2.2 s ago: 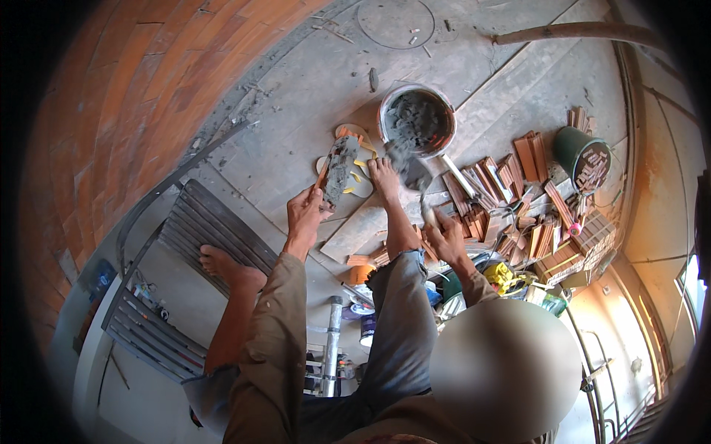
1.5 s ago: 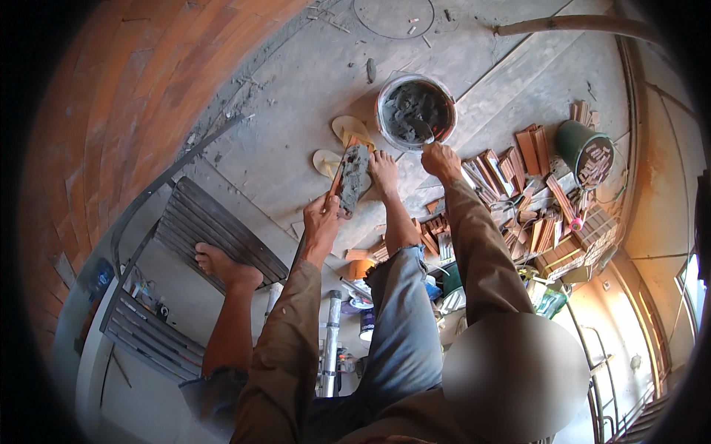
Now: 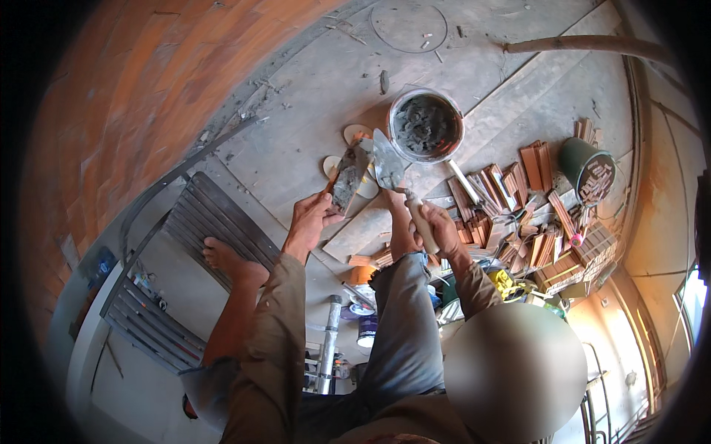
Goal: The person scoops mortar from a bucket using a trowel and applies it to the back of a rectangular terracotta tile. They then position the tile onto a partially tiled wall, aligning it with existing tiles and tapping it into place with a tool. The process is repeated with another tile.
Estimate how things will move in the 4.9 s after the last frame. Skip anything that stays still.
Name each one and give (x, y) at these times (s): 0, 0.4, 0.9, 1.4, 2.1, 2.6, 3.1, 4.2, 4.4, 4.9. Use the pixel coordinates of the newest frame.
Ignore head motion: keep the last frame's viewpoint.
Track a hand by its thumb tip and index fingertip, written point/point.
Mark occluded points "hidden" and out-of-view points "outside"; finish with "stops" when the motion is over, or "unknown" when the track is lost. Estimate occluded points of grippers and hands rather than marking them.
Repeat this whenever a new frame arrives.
terracotta tile with mortar: (348, 179) (348, 180) (359, 170) (334, 184) (345, 204) (336, 197) (201, 323) hidden hidden hidden
trowel with wooden handle: (397, 178) (400, 215) (396, 210) (422, 145) (426, 144) (426, 144) hidden hidden hidden hidden
hammer with white pipe handle: (463, 182) (463, 182) (463, 182) (463, 182) (463, 182) (492, 206) (417, 208) hidden hidden hidden
left hand: (329, 194)/(338, 194) (327, 198)/(337, 199) (333, 189)/(343, 191) (318, 206)/(323, 206) (327, 222)/(329, 221) (313, 228)/(322, 227) (210, 367)/(220, 358) unknown
right hand: (424, 208)/(412, 215) (430, 230)/(424, 239) (408, 232)/(410, 218) (435, 172)/(430, 176) (443, 188)/(448, 182) (469, 230)/(468, 224) (415, 269)/(388, 268) unknown

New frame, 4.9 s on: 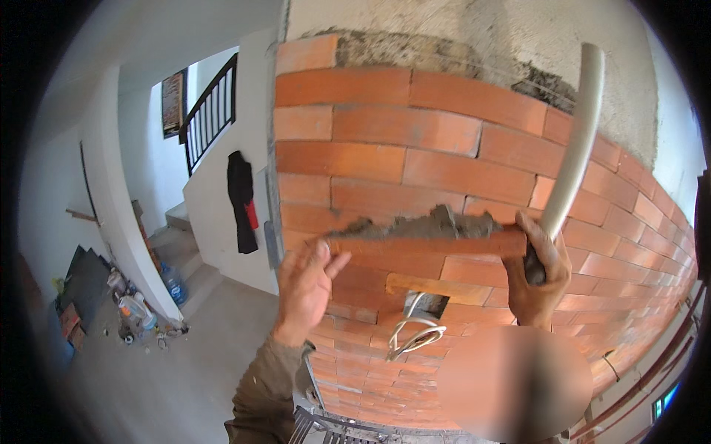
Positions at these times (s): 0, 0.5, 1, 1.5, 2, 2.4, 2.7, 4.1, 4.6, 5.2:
terracotta tile with mortar: (424, 239) (442, 30) (421, 42) (419, 56) (412, 58) (413, 58) (421, 56) stops
hammer with white pipe handle: (573, 166) (571, 29) (529, 15) (514, 26) (506, 20) (497, 15) (497, 17) (511, 28) (514, 37) (507, 44)
left hand: (319, 247)/(327, 250) (346, 20)/(353, 31) (349, 32)/(345, 43) (350, 41)/(343, 51) (350, 41)/(344, 43) (352, 54)/(339, 44) (390, 67)/(383, 34) (410, 74)/(398, 33) stops
right hand: (507, 252)/(520, 223) (519, 57)/(534, 54) (489, 57)/(507, 55) (485, 64)/(504, 65) (475, 58)/(489, 54) (471, 54)/(484, 50) (481, 63)/(489, 44) (560, 12)/outside (564, 34)/outside (567, 49)/(577, 4)

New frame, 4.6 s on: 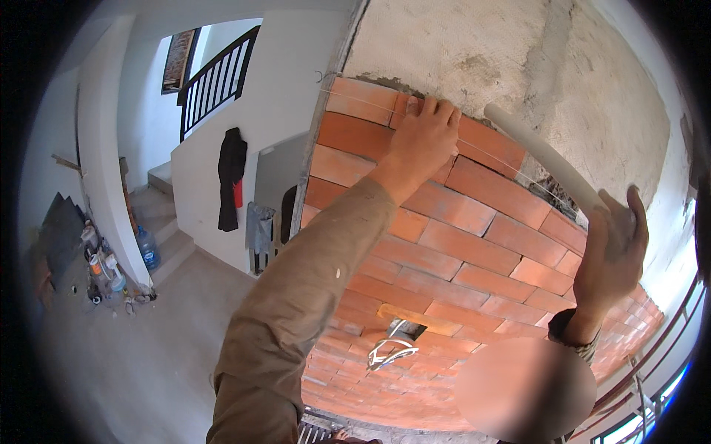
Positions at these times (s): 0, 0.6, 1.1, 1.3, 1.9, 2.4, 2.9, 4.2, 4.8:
hammer with white pipe handle: (555, 164) (547, 168) (540, 182) (561, 182) (556, 184) (557, 190) (539, 179) (555, 171) (526, 155)
right hand: (593, 208)/(621, 177) (588, 222)/(619, 195) (582, 224)/(610, 196) (593, 230)/(622, 205) (585, 233)/(613, 211) (584, 237)/(616, 216) (582, 238)/(612, 216) (579, 193)/(618, 144) (554, 154)/(573, 95)

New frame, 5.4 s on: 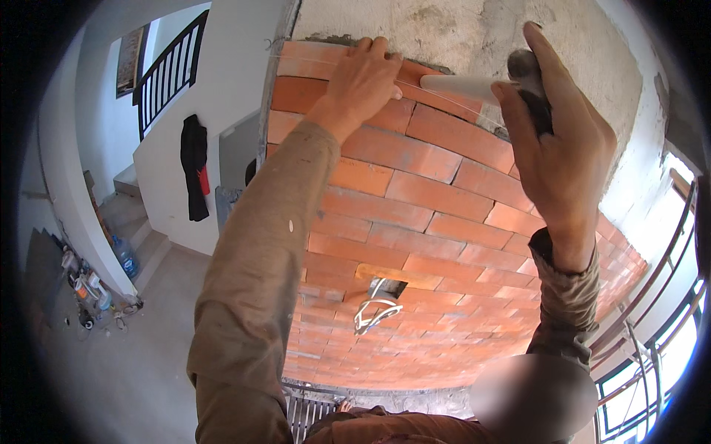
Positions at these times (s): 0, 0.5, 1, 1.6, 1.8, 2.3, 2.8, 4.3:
terracotta tile with mortar: (414, 82) (410, 80) (400, 78) (390, 79) (392, 75) (387, 75) (415, 83) (407, 80)
hammer with white pipe handle: (480, 88) (490, 83) (458, 84) (441, 75) (447, 78) (441, 68) (495, 71) (482, 92)
left hand: (396, 90)/(396, 55) (382, 82)/(386, 50) (354, 77)/(371, 50) (349, 76)/(368, 47) (346, 75)/(364, 48) stops
right hand: (509, 93)/(527, 36) (520, 93)/(542, 37) (488, 86)/(503, 26) (468, 73)/(482, 9) (473, 77)/(488, 12) (463, 70)/(476, 1) (508, 76)/(529, 19) (500, 95)/(521, 45)

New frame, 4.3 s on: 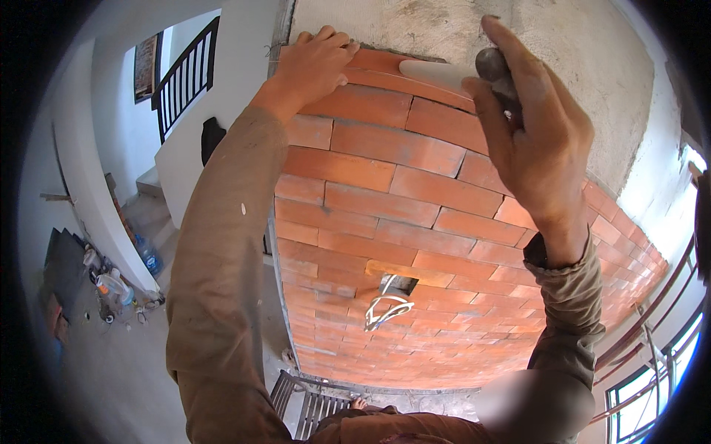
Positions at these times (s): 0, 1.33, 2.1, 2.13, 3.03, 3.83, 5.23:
hammer with white pipe handle: (451, 77) (432, 90) (404, 74) (403, 83) (500, 92) (549, 101) (556, 110)
left hand: (340, 74)/(354, 45) (344, 75)/(356, 45) (344, 78)/(355, 46) (344, 78)/(356, 46) (408, 104)/(398, 67) (411, 93)/(396, 58) (409, 94)/(399, 61)
right hand: (475, 78)/(484, 19) (465, 94)/(468, 34) (437, 87)/(426, 28) (437, 92)/(427, 34) (534, 96)/(555, 52) (571, 103)/(594, 75) (592, 131)/(615, 107)

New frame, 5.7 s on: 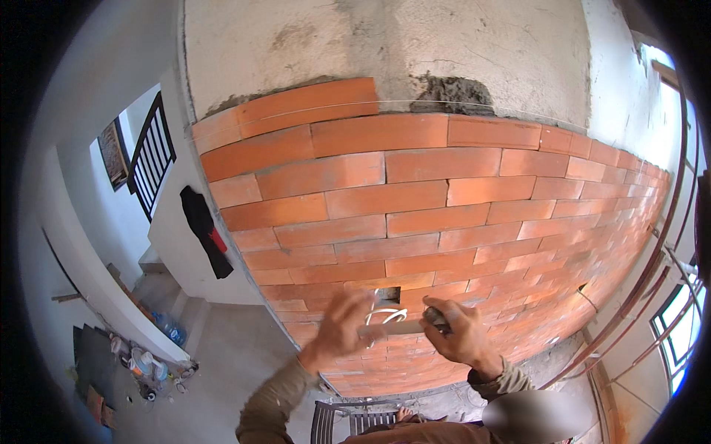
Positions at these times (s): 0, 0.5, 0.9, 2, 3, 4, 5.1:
hammer with white pipe handle: (402, 326) (380, 382) (383, 398) outside outside (448, 442) (448, 442)
left hand: (386, 326)/(374, 303) (384, 393)/(374, 391) (376, 409)/(363, 412) outside (392, 425)/(388, 426) (402, 437)/(399, 434) (434, 431)/(432, 429)
right hand: (427, 322)/(430, 300) (390, 367)/(392, 352) (406, 373)/(396, 376) outside outside outside outside

